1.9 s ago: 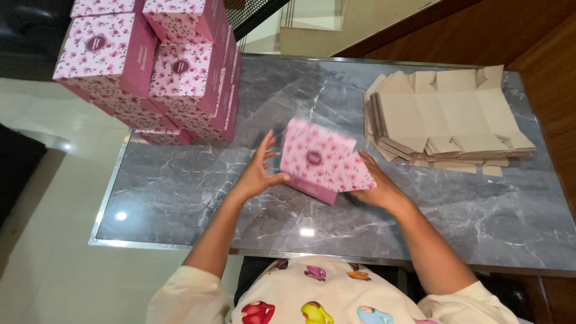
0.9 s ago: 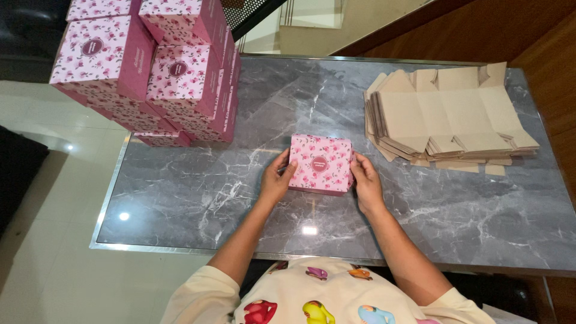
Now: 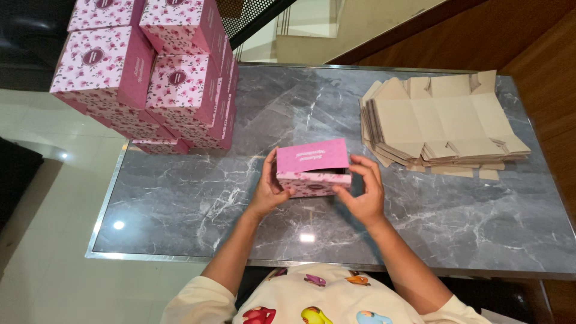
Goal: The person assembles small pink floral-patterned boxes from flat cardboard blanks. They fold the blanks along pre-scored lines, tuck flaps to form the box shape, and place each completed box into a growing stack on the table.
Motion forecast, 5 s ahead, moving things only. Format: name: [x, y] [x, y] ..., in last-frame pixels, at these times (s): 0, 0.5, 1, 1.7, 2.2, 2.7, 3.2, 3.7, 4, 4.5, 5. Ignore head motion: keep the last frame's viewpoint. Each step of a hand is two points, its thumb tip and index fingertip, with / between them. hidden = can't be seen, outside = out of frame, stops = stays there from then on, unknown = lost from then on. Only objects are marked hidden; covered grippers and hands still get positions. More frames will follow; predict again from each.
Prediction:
pink floral cardboard box: [312, 168] [305, 168] [311, 167] [314, 170] [309, 170] [179, 74] [163, 65] [172, 60] stops
pink floral cardboard box blank: [444, 119] [444, 119] [444, 119] [444, 119] [444, 119] [444, 119] [444, 119] [444, 119] [455, 114] [465, 113] [458, 115]
left hand: [295, 192]/[276, 146] [288, 186]/[276, 144] [286, 169]/[283, 141] [292, 177]/[285, 144] [293, 215]/[276, 145] [212, 119]/[151, 93] [202, 100]/[136, 78] [281, 129]/[251, 108] [329, 161]/[319, 129] [343, 172]/[343, 145] [378, 152]/[380, 140]
right hand: [336, 186]/[351, 168] [329, 191]/[341, 178] [335, 181]/[338, 163] [338, 178]/[339, 162] [328, 142]/[320, 139] [319, 130]/[307, 124] [337, 150]/[328, 143] [393, 145]/[400, 130] [403, 147]/[405, 143] [433, 134]/[433, 121] [426, 139]/[424, 128]

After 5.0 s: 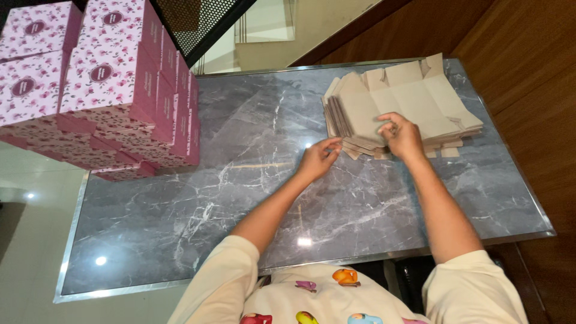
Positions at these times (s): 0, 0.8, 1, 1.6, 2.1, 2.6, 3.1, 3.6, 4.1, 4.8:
pink floral cardboard box blank: [407, 105] [406, 103] [406, 104] [408, 102] [423, 109] [408, 121] [300, 185] [271, 195] [285, 195] [279, 195]
left hand: [340, 150]/[341, 137] [336, 136]/[346, 123] [335, 136]/[344, 123] [343, 132]/[352, 117] [360, 126]/[354, 119] [325, 138]/[325, 123] [224, 198]/[221, 182] [217, 207]/[209, 187] [291, 216]/[283, 179] [218, 221]/[212, 187]
right hand: [383, 131]/[380, 120] [353, 141]/[356, 131] [355, 139]/[355, 134] [357, 134]/[358, 130] [370, 144]/[372, 142] [402, 173]/[412, 164] [358, 189]/[372, 167] [300, 215]/[306, 182] [297, 215]/[300, 187] [345, 188]/[346, 166]

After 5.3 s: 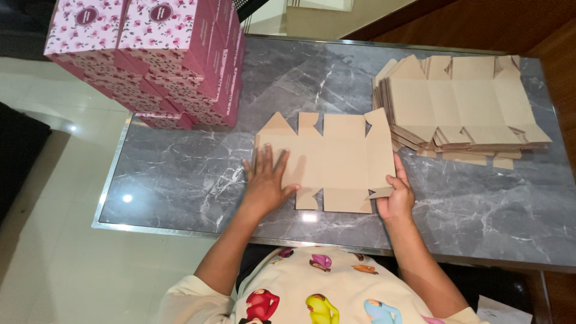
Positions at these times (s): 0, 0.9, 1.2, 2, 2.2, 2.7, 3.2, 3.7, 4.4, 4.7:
pink floral cardboard box blank: [326, 163] [307, 156] [321, 156] [319, 154] [317, 152] [314, 152] [314, 153] [311, 165] [306, 172] [304, 156]
left hand: [300, 186]/[286, 149] [299, 179]/[309, 159] [316, 189]/[318, 163] [322, 178]/[322, 173] [320, 172]/[319, 170] [328, 168]/[334, 162] [334, 177]/[337, 176] [323, 197]/[328, 194] [321, 153]/[332, 159] [332, 154]/[343, 162]
right hand: [387, 178]/[392, 154] [339, 159]/[330, 145] [391, 161]/[382, 142] [381, 186]/[383, 180] [386, 176]/[386, 175] [367, 174]/[370, 170] [357, 180]/[361, 174] [366, 154]/[380, 129] [375, 168]/[367, 160] [358, 180]/[355, 174]

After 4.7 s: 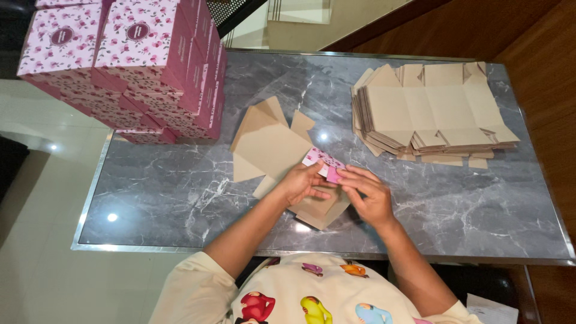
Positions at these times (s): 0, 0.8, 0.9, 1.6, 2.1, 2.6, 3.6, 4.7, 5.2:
pink floral cardboard box blank: [292, 164] [338, 141] [339, 145] [340, 141] [338, 134] [350, 140] [318, 142] [333, 134] [309, 170]
left hand: [320, 161]/[331, 168] [319, 164]/[317, 162] [319, 162]/[318, 156] [327, 159]/[329, 146] [330, 163]/[335, 146] [283, 138]/[310, 123] [305, 153]/[315, 146] [295, 194]/[294, 191] [287, 175]/[275, 142]
right hand: [346, 186]/[342, 179] [364, 160]/[367, 139] [364, 159]/[374, 134] [344, 158]/[351, 155] [333, 169]/[336, 158] [337, 170]/[357, 145] [346, 153]/[345, 152] [336, 172]/[339, 154] [346, 178]/[346, 156]

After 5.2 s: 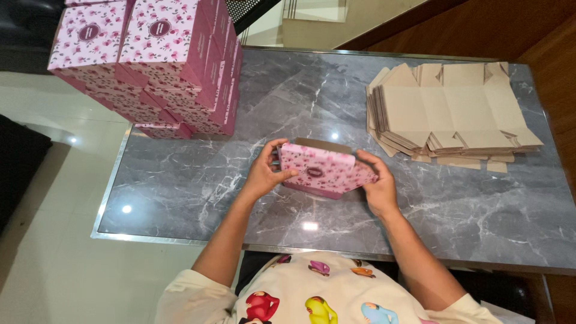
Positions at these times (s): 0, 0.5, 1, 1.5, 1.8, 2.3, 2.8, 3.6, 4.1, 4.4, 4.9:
pink floral cardboard box blank: [320, 169] [317, 161] [315, 160] [320, 159] [314, 159] [315, 152] [317, 152] [309, 173] [171, 176] [154, 155] [156, 154]
left hand: [298, 173]/[286, 140] [296, 162]/[290, 146] [289, 158]/[292, 153] [297, 178]/[285, 142] [294, 177]/[280, 137] [290, 169]/[286, 128] [290, 154]/[286, 130] [289, 217]/[276, 150] [197, 197]/[152, 190] [184, 175]/[134, 170] [191, 168]/[128, 175]
right hand: [357, 178]/[358, 156] [358, 161]/[359, 149] [347, 163]/[346, 151] [341, 175]/[359, 149] [341, 185]/[352, 166] [340, 171]/[347, 150] [340, 167]/[342, 150] [328, 145]/[322, 147] [288, 160]/[282, 154] [300, 161]/[293, 155] [341, 154]/[339, 146]

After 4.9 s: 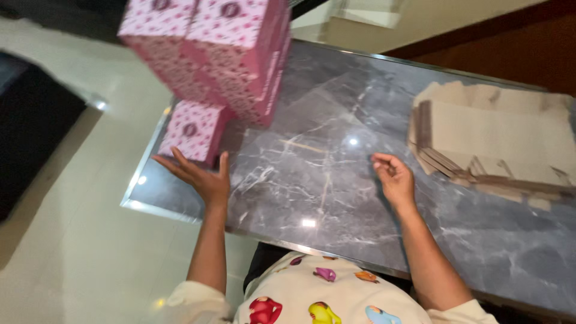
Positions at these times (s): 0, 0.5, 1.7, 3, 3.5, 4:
pink floral cardboard box blank: [504, 137] [508, 135] [409, 184] [327, 178] stops
left hand: [227, 152]/[170, 148] [352, 173]/[345, 138] [334, 169]/[325, 141] [356, 217]/[361, 179] [363, 211]/[362, 174] [355, 191]/[354, 154]
right hand: [375, 163]/[374, 155] [444, 160]/[447, 154] [349, 216]/[353, 206] [398, 145]/[398, 148] [392, 167]/[391, 162] [353, 190]/[366, 162]

